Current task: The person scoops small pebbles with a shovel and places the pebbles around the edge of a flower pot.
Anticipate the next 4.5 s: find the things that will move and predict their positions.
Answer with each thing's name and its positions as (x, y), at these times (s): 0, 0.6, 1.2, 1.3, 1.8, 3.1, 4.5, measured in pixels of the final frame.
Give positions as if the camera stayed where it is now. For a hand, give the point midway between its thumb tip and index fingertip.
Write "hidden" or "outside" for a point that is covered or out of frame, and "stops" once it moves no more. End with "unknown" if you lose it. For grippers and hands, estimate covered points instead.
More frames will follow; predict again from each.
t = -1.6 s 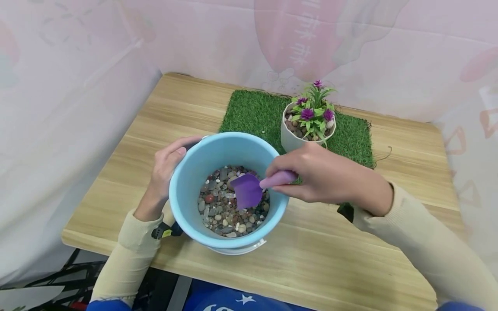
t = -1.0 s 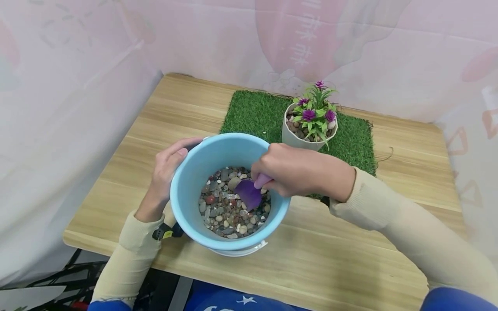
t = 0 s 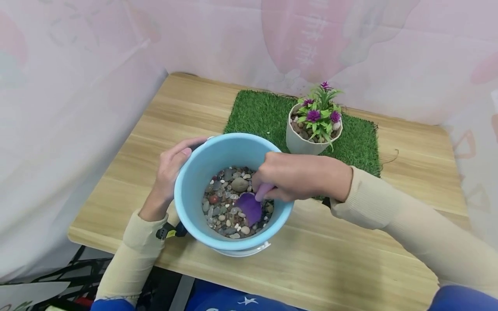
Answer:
purple shovel with pink handle: (257, 198) (250, 202) (242, 199) (243, 200) (242, 191) (271, 178) (303, 167)
right hand: (256, 201) (245, 206) (237, 203) (238, 202) (245, 190) (288, 174) (322, 172)

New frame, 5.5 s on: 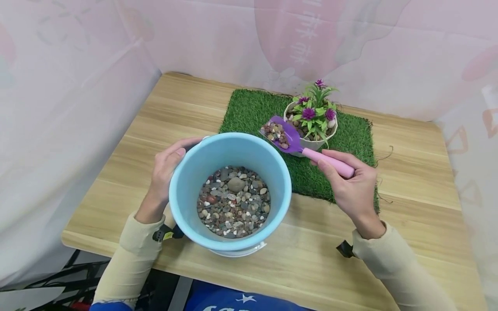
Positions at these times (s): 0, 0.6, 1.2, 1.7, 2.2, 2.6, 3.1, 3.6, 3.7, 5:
purple shovel with pink handle: (303, 151) (301, 145) (306, 142) (307, 139) (310, 139) (309, 139) (307, 138) (304, 140) (305, 140) (312, 142)
right hand: (313, 157) (307, 152) (310, 147) (311, 144) (313, 143) (313, 145) (312, 144) (310, 145) (310, 145) (318, 148)

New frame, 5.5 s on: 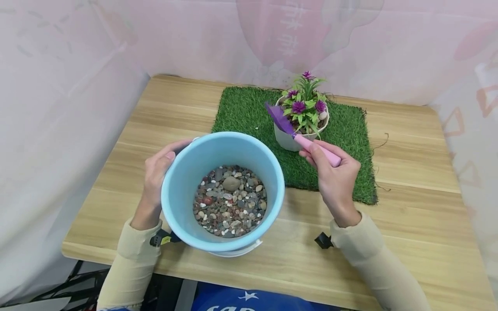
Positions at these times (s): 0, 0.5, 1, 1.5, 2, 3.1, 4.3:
purple shovel with pink handle: (297, 137) (297, 144) (297, 148) (283, 166) (268, 176) (237, 195) (228, 198)
right hand: (305, 144) (309, 152) (315, 155) (303, 170) (280, 181) (234, 200) (226, 199)

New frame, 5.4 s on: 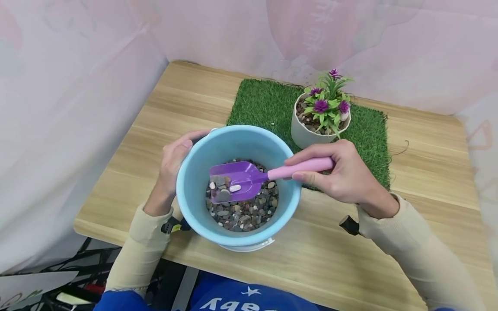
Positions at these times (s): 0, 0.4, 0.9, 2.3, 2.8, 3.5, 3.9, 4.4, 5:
purple shovel with pink handle: (268, 175) (285, 173) (311, 169) (372, 164) (396, 158) (403, 142) (397, 132) (391, 120) (372, 109)
right hand: (284, 173) (300, 173) (329, 169) (395, 167) (418, 159) (419, 148) (410, 137) (399, 125) (376, 114)

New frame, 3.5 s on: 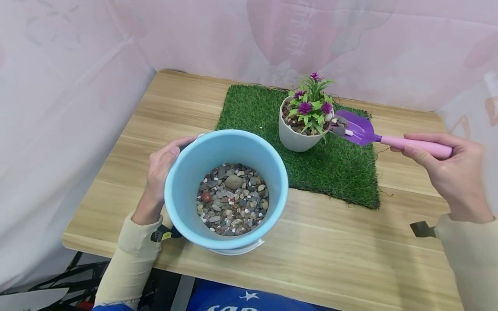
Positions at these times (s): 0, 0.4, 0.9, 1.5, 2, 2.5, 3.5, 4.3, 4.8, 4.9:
purple shovel with pink handle: (384, 139) (378, 129) (371, 119) (353, 108) (348, 104) (346, 100) (361, 104) (382, 115) (405, 128) (411, 130)
right hand: (399, 143) (390, 133) (379, 123) (357, 113) (346, 109) (347, 108) (364, 110) (390, 124) (417, 139) (423, 142)

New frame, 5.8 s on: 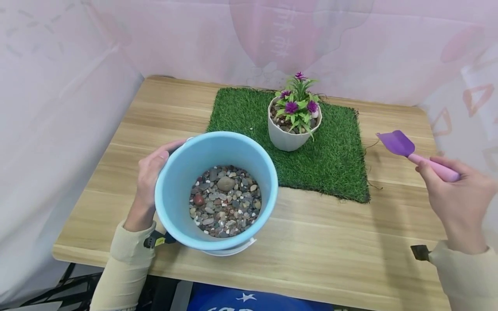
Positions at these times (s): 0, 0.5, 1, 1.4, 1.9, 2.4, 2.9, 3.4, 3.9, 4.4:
purple shovel with pink handle: (413, 157) (406, 168) (398, 174) (392, 179) stops
left hand: (170, 145) (170, 145) (170, 146) (169, 145) (169, 145) (169, 146) (161, 155) (154, 181) (157, 186) (147, 182)
right hand: (418, 161) (410, 170) (398, 179) (387, 187) (380, 191) (383, 182) (324, 182) (262, 198) (253, 197) (242, 192)

